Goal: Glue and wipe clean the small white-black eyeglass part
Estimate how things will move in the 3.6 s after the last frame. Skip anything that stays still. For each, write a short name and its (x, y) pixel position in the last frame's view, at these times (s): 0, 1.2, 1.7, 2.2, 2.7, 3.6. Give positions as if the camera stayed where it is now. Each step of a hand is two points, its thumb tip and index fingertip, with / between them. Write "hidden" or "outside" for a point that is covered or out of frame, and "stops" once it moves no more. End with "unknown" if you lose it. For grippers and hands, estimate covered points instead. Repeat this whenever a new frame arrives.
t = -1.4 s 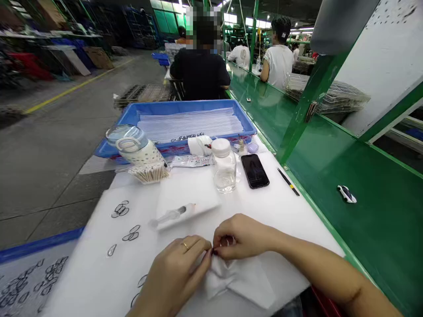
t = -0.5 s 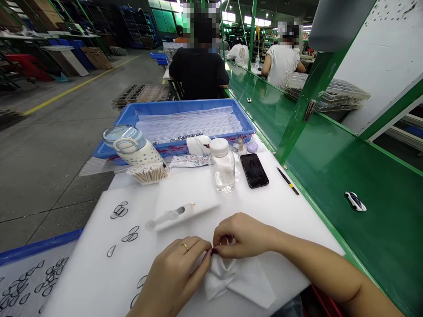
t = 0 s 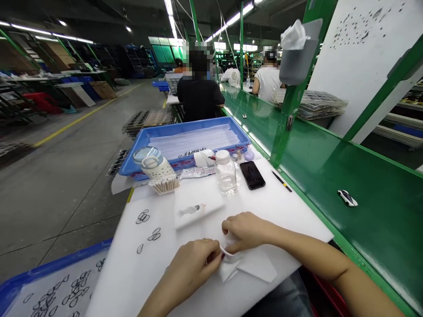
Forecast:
white wiping cloth: (246, 263) (278, 236) (278, 236) (281, 214) stops
clear glue syringe: (191, 210) (191, 210) (191, 210) (191, 210) (192, 198) (254, 228)
white-black toy car body: (348, 197) (324, 192) (220, 271) (234, 270) (241, 278) (247, 286)
left hand: (217, 252)/(208, 265) (214, 275)/(213, 274) (217, 282)/(213, 257) (236, 284)/(238, 255) (241, 290)/(239, 262) (260, 290)/(247, 269)
right hand: (226, 249)/(226, 236) (322, 195)/(322, 182) (230, 252)/(222, 248) (275, 202)/(272, 194) (195, 203)/(198, 205) (242, 227)/(244, 237)

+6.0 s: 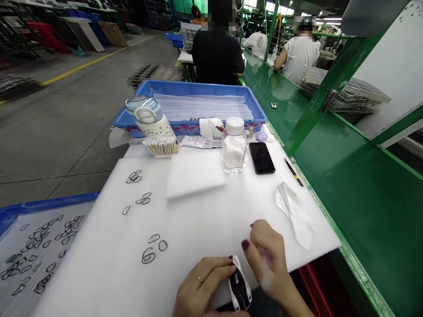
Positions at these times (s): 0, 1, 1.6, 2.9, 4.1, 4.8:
white wiping cloth: (294, 213) (294, 213) (294, 213) (294, 213) (294, 213) (301, 207)
clear glue syringe: (266, 262) (269, 265) (295, 285) (285, 270) (192, 172) (197, 175)
white-black toy car body: hidden (238, 283) (237, 284) (235, 277) (237, 282) (233, 261)
right hand: (244, 247)/(260, 265) (246, 237)/(258, 261) (265, 256)/(268, 272) (264, 261)/(276, 292) (185, 168)/(185, 174) (309, 190)/(311, 199)

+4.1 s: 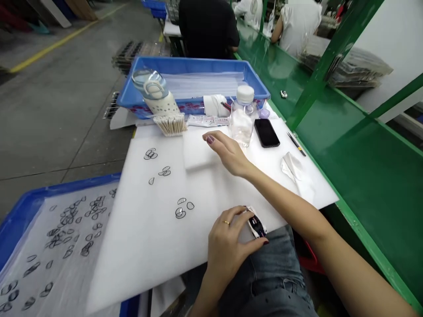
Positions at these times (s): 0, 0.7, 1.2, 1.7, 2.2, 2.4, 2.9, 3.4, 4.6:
white wiping cloth: (297, 175) (306, 170) (293, 122) (306, 76) (325, 130) (320, 133) (268, 98) (325, 143) (235, 215)
white-black toy car body: (256, 225) (250, 213) (250, 208) (248, 204) (245, 203) stops
clear plastic bottle with white cap: (243, 116) (243, 116) (243, 116) (274, 108) (354, 94) (353, 90) (258, 126) (254, 124) (254, 124)
small black-rimmed clear lens: (190, 205) (190, 205) (190, 205) (190, 205) hidden hidden hidden hidden (228, 218)
left hand: (263, 234)/(253, 215) (250, 222)/(249, 206) (253, 221)/(250, 205) (253, 218)/(251, 204) (194, 202)/(199, 196) (189, 201)/(193, 198) (192, 211)/(203, 207) (208, 205)/(211, 204) (235, 215)/(235, 211)
right hand: (207, 131)/(205, 140) (314, 154)/(315, 162) (315, 76)/(313, 91) (290, 79)/(307, 69) (346, 105)/(343, 110) (350, 101)/(343, 105) (262, 106)/(265, 90) (408, 49)/(371, 103) (245, 219)/(235, 220)

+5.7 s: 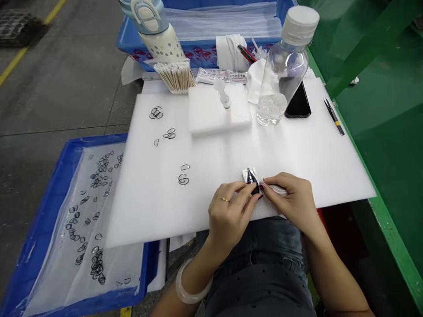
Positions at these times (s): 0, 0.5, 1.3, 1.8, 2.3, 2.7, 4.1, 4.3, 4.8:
white wiping cloth: (278, 189) (275, 188) (273, 186) (261, 190) (306, 156) (328, 159) stops
clear glue syringe: (223, 93) (223, 93) (223, 93) (223, 93) (223, 93) (223, 93) (223, 93) (223, 93) (234, 76)
white-black toy car body: (251, 180) (252, 183) (252, 183) (254, 188) (254, 189) (358, 159) hidden hidden hidden
white-black toy car body: (355, 81) (355, 81) (355, 81) (355, 81) (355, 81) (355, 81) (238, 197) (228, 200) (242, 205)
left hand: (255, 191)/(254, 183) (251, 189)/(250, 176) (249, 188)/(249, 176) (254, 189)/(254, 177) (246, 191)/(252, 175) (239, 190)/(246, 182) (252, 198)/(256, 168) (249, 202)/(247, 177) (259, 201)/(253, 179)
right hand: (263, 185)/(260, 184) (262, 184)/(259, 184) (262, 184)/(260, 187) (269, 195)/(260, 190) (300, 163)/(295, 156) (347, 164)/(363, 143) (267, 183)/(248, 177) (252, 149)/(244, 143) (221, 93)/(225, 103)

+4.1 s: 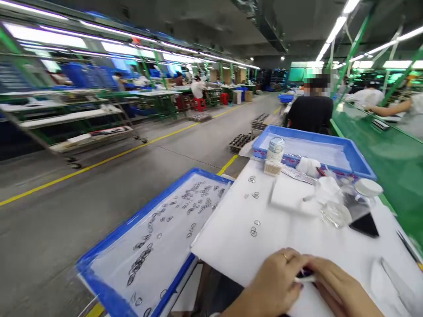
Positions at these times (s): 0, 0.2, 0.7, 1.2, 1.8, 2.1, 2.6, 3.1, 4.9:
clear glue syringe: (309, 199) (309, 199) (317, 194) (381, 272) (360, 270) (359, 271) (360, 274) (347, 267) (307, 193)
white-black toy car body: (305, 276) (295, 273) (309, 283) (310, 269) (309, 269) (310, 269) (310, 270) (310, 271) (302, 275)
left hand: (302, 294)/(314, 260) (295, 298)/(301, 266) (310, 304)/(309, 270) (320, 288)/(309, 265) (318, 281)/(307, 267) (317, 280)/(308, 267) (319, 286)/(309, 266) (319, 286)/(308, 266) (259, 245)/(271, 246)
right hand: (320, 287)/(304, 265) (316, 241)/(308, 232) (304, 196)/(302, 200) (397, 271)/(358, 286) (392, 265)/(353, 290) (380, 263)/(351, 290) (385, 260)/(352, 292) (365, 260)/(348, 295) unknown

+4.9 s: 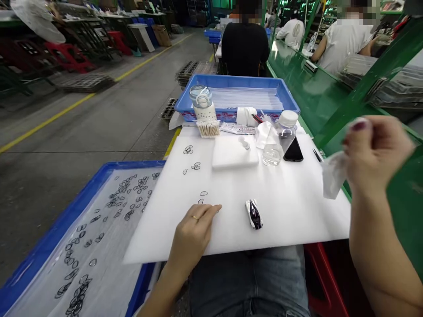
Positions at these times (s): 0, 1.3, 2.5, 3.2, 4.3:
white wiping cloth: hidden (306, 106) (269, 209) (272, 220) (268, 216)
left hand: (207, 214)/(220, 208) (250, 216)/(250, 214) (241, 221)/(242, 215) (252, 219)/(252, 208) (259, 227)/(258, 206)

